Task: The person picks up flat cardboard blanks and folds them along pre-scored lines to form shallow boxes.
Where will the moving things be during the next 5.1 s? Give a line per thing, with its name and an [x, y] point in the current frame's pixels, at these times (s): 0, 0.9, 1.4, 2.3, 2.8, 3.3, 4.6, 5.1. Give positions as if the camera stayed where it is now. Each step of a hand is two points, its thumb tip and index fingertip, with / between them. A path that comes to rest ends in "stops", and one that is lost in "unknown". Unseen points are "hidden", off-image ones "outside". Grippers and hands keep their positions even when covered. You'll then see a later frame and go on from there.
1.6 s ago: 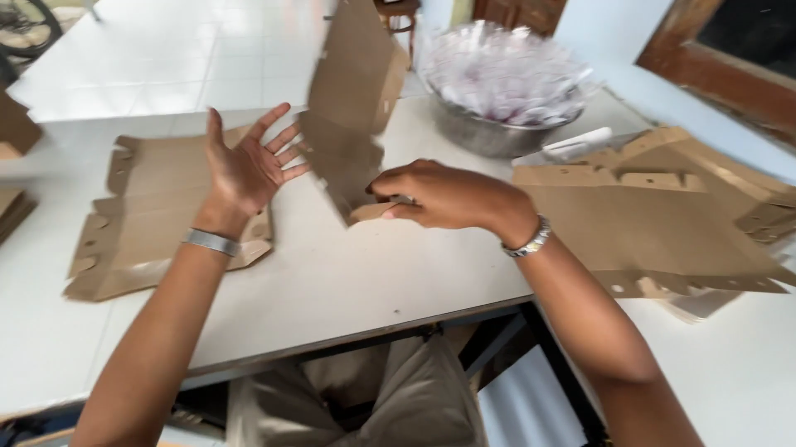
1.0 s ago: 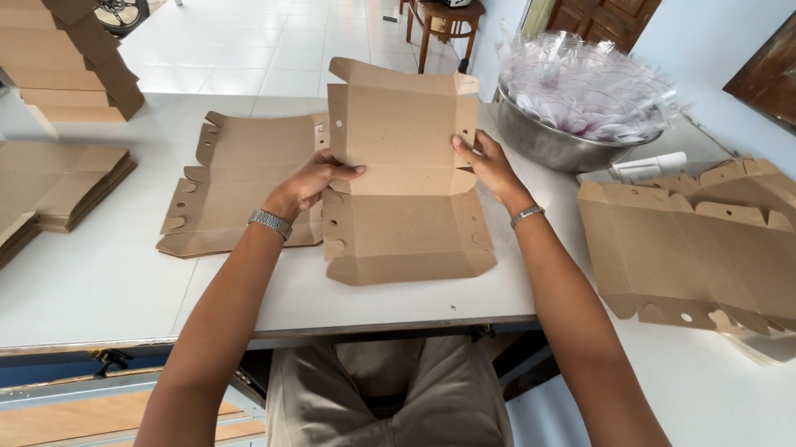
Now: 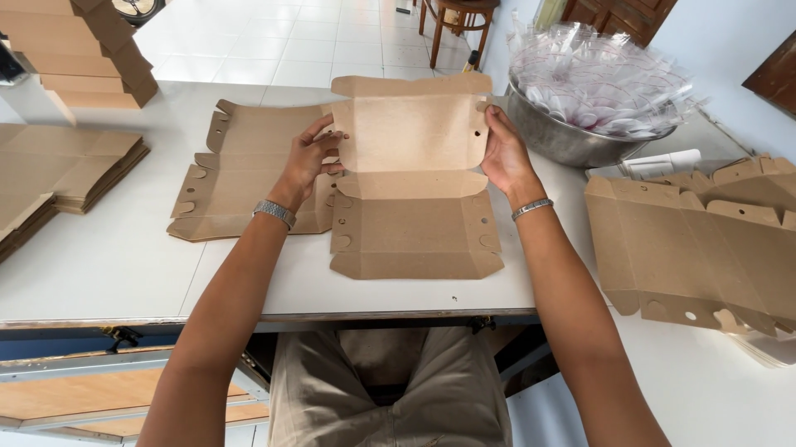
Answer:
brown cardboard box blank: [412, 184] [438, 145] [397, 152] [410, 147] [406, 150] [409, 164] [260, 168] [259, 171]
left hand: [342, 132]/[341, 118] [367, 157]/[365, 149] [342, 145]/[338, 135] [336, 135]/[344, 134] [337, 138]/[341, 137] [348, 140]/[349, 150] [203, 149]/[195, 141] [196, 149]/[188, 137]
right hand: [489, 109]/[486, 112] [532, 105]/[531, 106] [460, 152]/[459, 148] [483, 131]/[481, 126] [475, 143]/[475, 136] [471, 146]/[475, 146] [431, 158]/[427, 137] [426, 169]/[419, 150]

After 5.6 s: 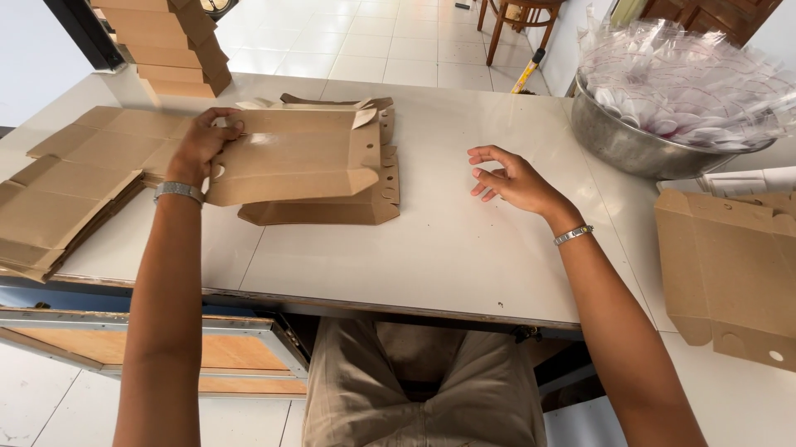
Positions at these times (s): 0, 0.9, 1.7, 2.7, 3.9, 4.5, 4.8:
brown cardboard box blank: [296, 147] [324, 159] [334, 157] stops
left hand: [244, 127]/[238, 112] [271, 144]/[269, 131] [320, 156]/[312, 142] [305, 157]/[292, 144] [301, 155]/[289, 143] stops
right hand: [477, 173]/[469, 156] [474, 181]/[465, 166] [472, 190]/[464, 182] [406, 220]/[401, 208] [392, 216]/[391, 197] [396, 211]/[404, 191] [401, 209]/[409, 192]

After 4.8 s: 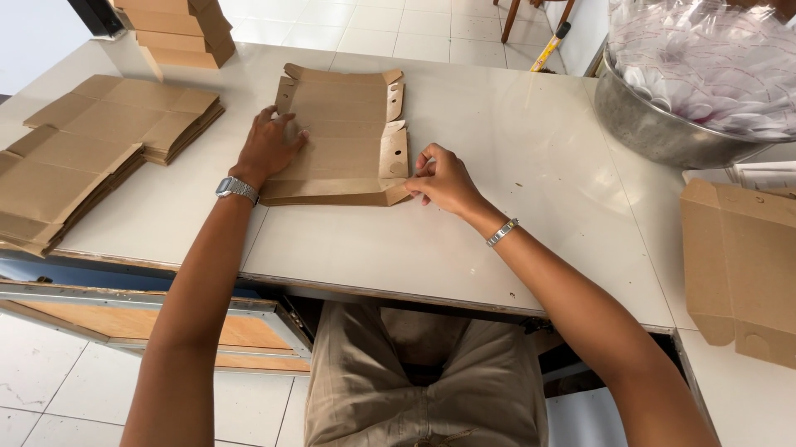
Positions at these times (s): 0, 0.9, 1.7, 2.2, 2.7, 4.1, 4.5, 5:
brown cardboard box blank: [338, 134] [335, 138] [333, 137] [344, 135] [314, 133] stops
brown cardboard box blank: [750, 271] [750, 271] [750, 271] [750, 271] [750, 271] [473, 221] [466, 165] [464, 155]
left hand: [304, 131]/[293, 117] [268, 143]/[257, 156] [260, 199]/[250, 176] [283, 180]/[273, 166] [422, 208]/[434, 190] [447, 171]/[456, 153] [424, 131]/[414, 120] [420, 134]/[420, 119]
right hand: [408, 190]/[416, 172] [415, 190]/[418, 174] [414, 195]/[411, 198] [407, 195]/[417, 195] [606, 224]/[650, 191] [475, 192]/[473, 192] [563, 110]/[559, 146] [536, 126]/[542, 135]

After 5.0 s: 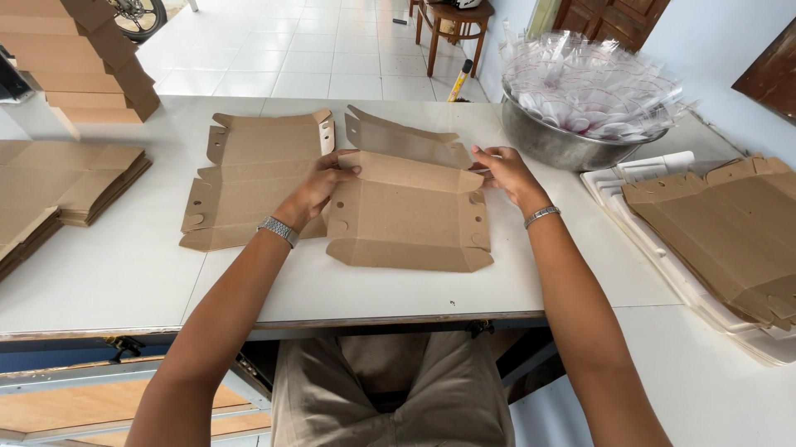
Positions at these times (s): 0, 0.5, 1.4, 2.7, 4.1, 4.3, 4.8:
brown cardboard box blank: [408, 186] [409, 204] [412, 205] [384, 164] [423, 183] [422, 185] [425, 176]
left hand: [365, 170]/[364, 155] [347, 151]/[347, 144] [338, 138]/[343, 139] [322, 142]/[322, 135] [348, 153]/[354, 159] [347, 152]/[351, 159] [365, 195]/[365, 179]
right hand: [470, 152]/[477, 159] [468, 139]/[466, 140] [480, 131]/[476, 133] [458, 156]/[455, 168] [477, 140]/[477, 151] [479, 141]/[479, 152] [481, 146]/[484, 158]

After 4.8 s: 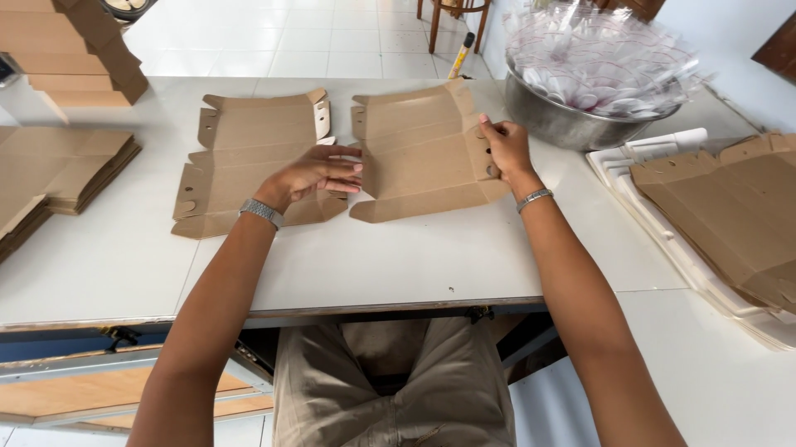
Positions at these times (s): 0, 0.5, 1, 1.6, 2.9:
brown cardboard box blank: [423, 151] [407, 144] [422, 156] [429, 108] [261, 156]
left hand: [360, 170]/[361, 154] [339, 157]/[337, 134] [346, 138]/[350, 139] [369, 132]/[371, 136] [213, 154]/[195, 133]
right hand: [480, 119]/[483, 132] [476, 142]/[473, 127] [479, 128]/[477, 132] [515, 111]/[506, 96] [454, 140]/[445, 143]

